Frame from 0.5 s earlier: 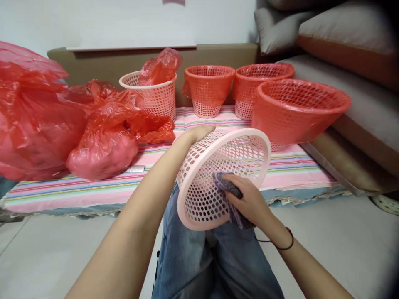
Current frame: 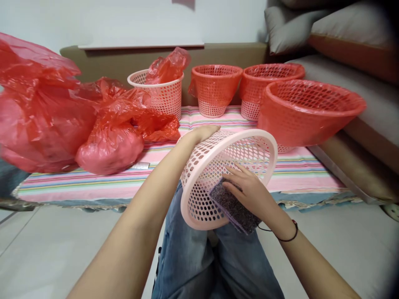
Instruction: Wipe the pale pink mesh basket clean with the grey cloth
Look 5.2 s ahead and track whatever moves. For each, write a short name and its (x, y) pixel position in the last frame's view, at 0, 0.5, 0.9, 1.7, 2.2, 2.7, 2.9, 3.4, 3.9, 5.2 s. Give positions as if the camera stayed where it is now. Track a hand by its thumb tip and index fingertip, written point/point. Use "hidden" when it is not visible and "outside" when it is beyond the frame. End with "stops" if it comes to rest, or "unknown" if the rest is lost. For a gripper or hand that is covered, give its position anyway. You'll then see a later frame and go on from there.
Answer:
pale pink mesh basket: hidden (227, 178) (229, 176) (232, 168) (235, 171) (214, 176) stops
grey cloth with purple edging: (233, 206) (236, 210) (234, 208) (233, 202) (228, 199) (230, 202) (240, 200) (235, 208) (227, 215) (222, 211)
right hand: (225, 183)/(220, 177) (217, 200)/(211, 190) (216, 198)/(210, 189) (248, 229)/(233, 201) (234, 214)/(225, 197) (244, 204)/(239, 197) (271, 192)/(262, 190) (270, 211)/(262, 208) (264, 211)/(258, 214) (258, 218)/(252, 216)

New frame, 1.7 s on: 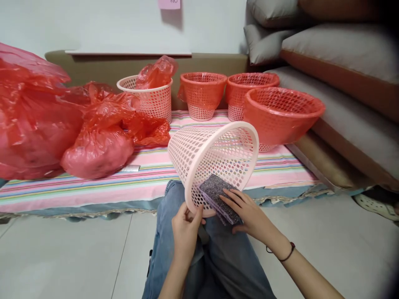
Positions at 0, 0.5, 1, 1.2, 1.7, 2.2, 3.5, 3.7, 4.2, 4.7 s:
pale pink mesh basket: (214, 164) (216, 167) (198, 171) stops
grey cloth with purple edging: (221, 199) (215, 195) (217, 198) (225, 195) (222, 204) (214, 210) (209, 206) (210, 208) (228, 209) (223, 197)
left hand: (203, 204)/(199, 211) (192, 208)/(190, 207) (221, 213)/(224, 223) (219, 218)/(219, 233) (215, 220)/(216, 225) (202, 221)/(208, 226) (236, 215)/(238, 203) (237, 227)/(241, 209) (193, 240)/(202, 217) (193, 234)/(204, 215)
right hand: (235, 223)/(220, 197) (220, 209)/(212, 194) (229, 198)/(225, 193) (251, 186)/(245, 185) (251, 203)/(246, 202) (246, 204)/(241, 207) (240, 209)/(236, 208) (239, 208)/(239, 207) (266, 195)/(265, 198) (264, 185)/(257, 180)

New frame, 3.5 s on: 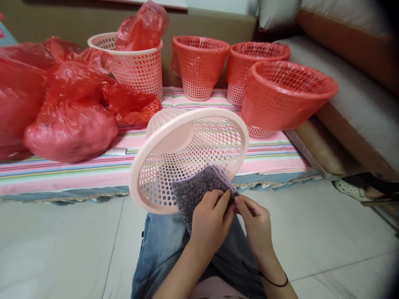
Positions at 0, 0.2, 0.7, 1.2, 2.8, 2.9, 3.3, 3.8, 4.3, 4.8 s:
grey cloth with purple edging: (201, 194) (202, 195) (222, 198) (218, 186) (224, 239) (224, 236) (233, 223) (239, 235) (250, 223) (245, 219)
left hand: (230, 203)/(232, 191) (229, 215)/(235, 197) (182, 229)/(193, 206) (183, 224)/(195, 206) unknown
right hand: (234, 198)/(229, 196) (233, 197)/(233, 194) (264, 184)/(261, 187) (263, 174)/(256, 168) (254, 218)/(249, 217) (257, 216)/(252, 213) (262, 213)/(257, 203) (270, 212)/(263, 209) (285, 225)/(276, 213) (274, 227)/(262, 212)

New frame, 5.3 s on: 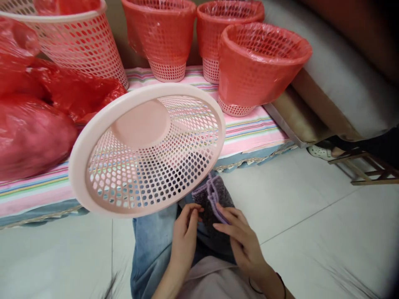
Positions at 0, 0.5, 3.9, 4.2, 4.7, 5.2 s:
pale pink mesh basket: (148, 148) (148, 148) (148, 148) (166, 156) (170, 153) (174, 157)
grey cloth with purple edging: (214, 208) (214, 211) (196, 171) (174, 169) (175, 169) (174, 200)
left hand: (196, 210)/(202, 211) (213, 208)/(209, 211) unknown
right hand: (232, 231)/(215, 224) (225, 224)/(220, 205) (191, 168)/(191, 143) (164, 184)/(158, 163) (160, 174)/(159, 162) (172, 212)/(156, 190)

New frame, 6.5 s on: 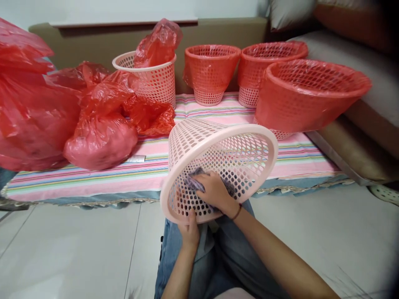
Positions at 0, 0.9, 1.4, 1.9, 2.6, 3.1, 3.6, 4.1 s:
pale pink mesh basket: (216, 169) (231, 174) (220, 179) (217, 173) (228, 167) (232, 174) (234, 173) (230, 175)
grey cloth with purple edging: (206, 186) (224, 186) (194, 173) (196, 176) (221, 227) (206, 172) (216, 213) (243, 183)
left hand: (189, 207)/(176, 195) (191, 185)/(192, 158) (169, 210)/(160, 182) (187, 213)/(173, 200) (184, 197)/(175, 182) (185, 201)/(179, 183) (186, 200)/(179, 188) (191, 187)/(189, 171)
right hand: (198, 190)/(191, 177) (217, 181)/(206, 162) (185, 173)/(181, 159) (188, 179)/(183, 167) (225, 227)/(204, 206) (195, 170)/(193, 160) (217, 220)/(202, 200) (240, 193)/(230, 172)

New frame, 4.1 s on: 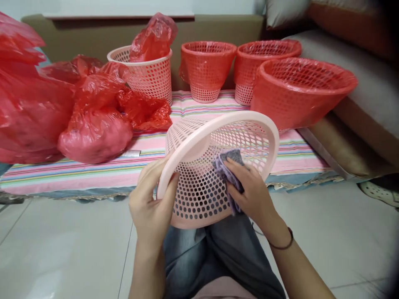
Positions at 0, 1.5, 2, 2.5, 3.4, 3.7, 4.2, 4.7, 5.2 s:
pale pink mesh basket: (217, 166) (220, 163) (218, 158) (218, 159) (217, 163) (219, 163) (222, 157) stops
grey cloth with purple edging: (231, 176) (202, 165) (199, 166) (211, 219) (200, 172) (213, 211) (214, 182) (214, 162) (218, 204)
left hand: (177, 176)/(175, 160) (178, 186)/(168, 170) (176, 186)/(167, 172) (179, 182)/(162, 162) (174, 187)/(167, 171) (178, 185)/(170, 169) (180, 169)/(177, 154) (180, 173)/(179, 155) (185, 177)/(182, 157)
right hand: (228, 185)/(220, 165) (194, 162)/(188, 150) (188, 169)/(183, 159) (224, 232)/(200, 207) (191, 174)/(190, 167) (212, 216)/(201, 198) (212, 185)/(203, 168) (195, 161)/(196, 156) (217, 208)/(208, 194)

